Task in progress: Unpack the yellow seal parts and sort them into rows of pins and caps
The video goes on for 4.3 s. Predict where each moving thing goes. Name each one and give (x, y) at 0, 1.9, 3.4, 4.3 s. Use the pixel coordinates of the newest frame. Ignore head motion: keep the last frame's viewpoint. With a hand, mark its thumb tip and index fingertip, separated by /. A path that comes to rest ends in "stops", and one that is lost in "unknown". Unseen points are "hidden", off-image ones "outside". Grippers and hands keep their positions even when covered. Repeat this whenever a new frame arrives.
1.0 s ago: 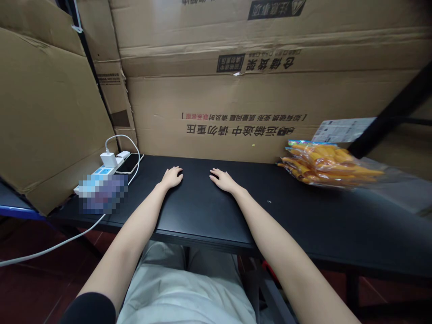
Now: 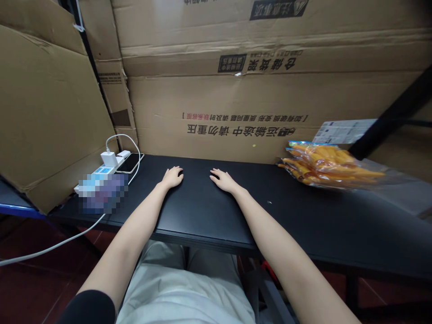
clear plastic bag with colorful header: (324, 157) (322, 159) (200, 164) (203, 163)
bunch of yellow seal parts: (324, 158) (323, 159) (199, 165) (202, 165)
left hand: (182, 175)/(184, 170) (179, 171)/(182, 165) (187, 168)/(190, 171) (187, 163)/(188, 164)
right hand: (211, 176)/(209, 172) (299, 147)/(282, 154) (205, 179)/(204, 163) (214, 167)/(211, 171)

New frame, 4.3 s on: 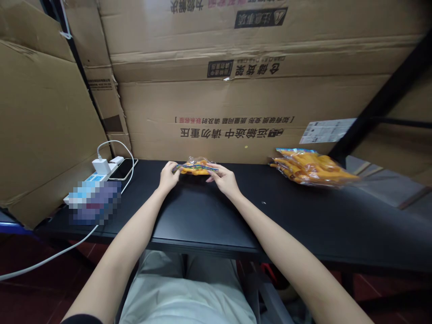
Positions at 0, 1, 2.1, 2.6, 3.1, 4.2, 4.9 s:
clear plastic bag with colorful header: (197, 167) (204, 166) (193, 131) (187, 171) (188, 168) (190, 164) (186, 172)
bunch of yellow seal parts: (196, 169) (203, 168) (208, 167) stops
left hand: (181, 168)/(182, 168) (193, 163)/(194, 166) (157, 139)/(167, 132) (175, 166)/(171, 168) (173, 162)/(172, 159) (167, 160)/(166, 170) (164, 159)/(165, 165)
right hand: (208, 171)/(205, 175) (217, 161)/(215, 160) (232, 136)/(210, 139) (203, 164)/(203, 173) (203, 165)/(204, 167) (210, 161)/(211, 167) (206, 162)/(207, 167)

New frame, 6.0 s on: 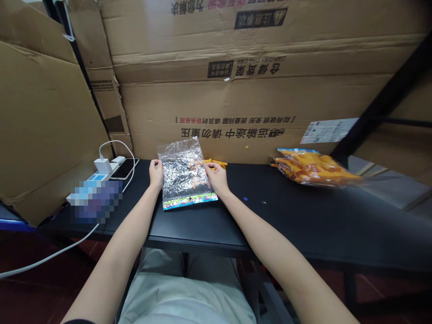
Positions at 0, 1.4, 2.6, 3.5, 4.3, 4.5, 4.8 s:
clear plastic bag with colorful header: (185, 174) (194, 154) (157, 161) (150, 158) (140, 165) (139, 159) (141, 159)
left hand: (161, 162)/(161, 163) (181, 177)/(196, 159) (157, 176)/(161, 165) (153, 177)/(152, 163) (156, 173)/(156, 161) (155, 167)/(154, 155) (152, 169)/(155, 158)
right hand: (202, 163)/(205, 167) (214, 158)/(212, 158) (196, 178)/(194, 175) stops

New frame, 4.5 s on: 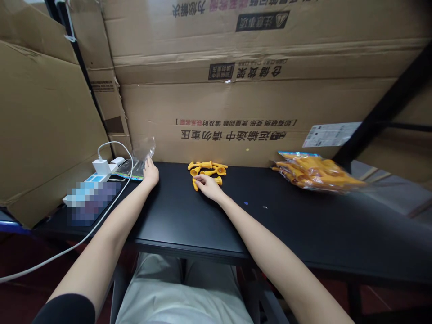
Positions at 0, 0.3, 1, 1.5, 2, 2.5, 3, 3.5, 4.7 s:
clear plastic bag with colorful header: (137, 161) (139, 161) (135, 151) (132, 155) stops
yellow T-shaped seal part: (207, 182) (207, 182) (207, 182) (207, 182) (207, 180) (204, 176) (207, 173) (216, 178) (216, 178)
left hand: (153, 168)/(153, 157) (151, 170)/(154, 159) (149, 162)/(151, 149) (153, 166)/(153, 158) (150, 166)/(149, 164) (152, 164)/(148, 162) (178, 169)/(182, 166) (202, 187)/(201, 176) (202, 178)/(203, 173)
right hand: (195, 181)/(192, 179) (196, 181)/(192, 179) (196, 182)/(192, 180) (195, 181)/(192, 179) (196, 181)/(192, 180) (199, 181)/(195, 179) (206, 178)/(203, 176) (258, 162)/(257, 161) (283, 148)/(269, 155)

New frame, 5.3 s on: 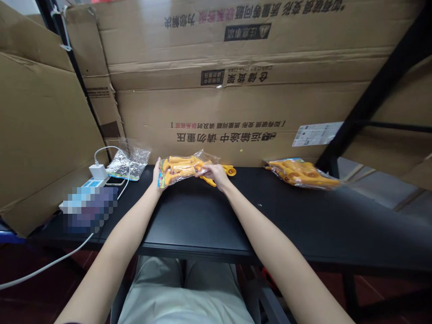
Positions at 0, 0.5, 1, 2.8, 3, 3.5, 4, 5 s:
clear plastic bag with colorful header: (187, 168) (187, 172) (189, 173) (187, 157) (188, 152) (190, 135) (185, 163) (198, 153)
left hand: (164, 155)/(180, 160) (173, 167)/(179, 168) (171, 170)/(176, 173) unknown
right hand: (202, 165)/(200, 170) (203, 172)/(204, 161) (195, 182)/(188, 170) (197, 150)/(195, 151) (198, 141)/(195, 142) (210, 124)/(199, 121) (201, 159)/(199, 162) (216, 164)/(216, 157)

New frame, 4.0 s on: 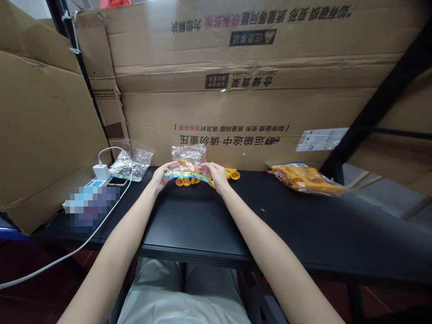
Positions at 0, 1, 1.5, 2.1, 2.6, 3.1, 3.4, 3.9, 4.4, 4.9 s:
clear plastic bag with colorful header: (188, 165) (202, 156) (189, 158) (194, 172) (193, 174) (186, 180) (188, 181) (187, 184) stops
left hand: (172, 166)/(178, 161) (186, 151)/(197, 157) (174, 159)/(174, 154) (176, 165)/(173, 171) (174, 162)/(171, 171) (167, 162)/(167, 170) (169, 165)/(167, 172) (170, 165)/(167, 172) (170, 168)/(167, 173) (170, 165)/(172, 167)
right hand: (204, 161)/(202, 165) (219, 167)/(219, 160) (208, 170)/(207, 158) (211, 162)/(211, 167) (209, 163)/(209, 170) (203, 166)/(206, 174) (204, 166)/(207, 172) (204, 168)/(207, 173) (204, 168)/(207, 175) (207, 167)/(207, 171)

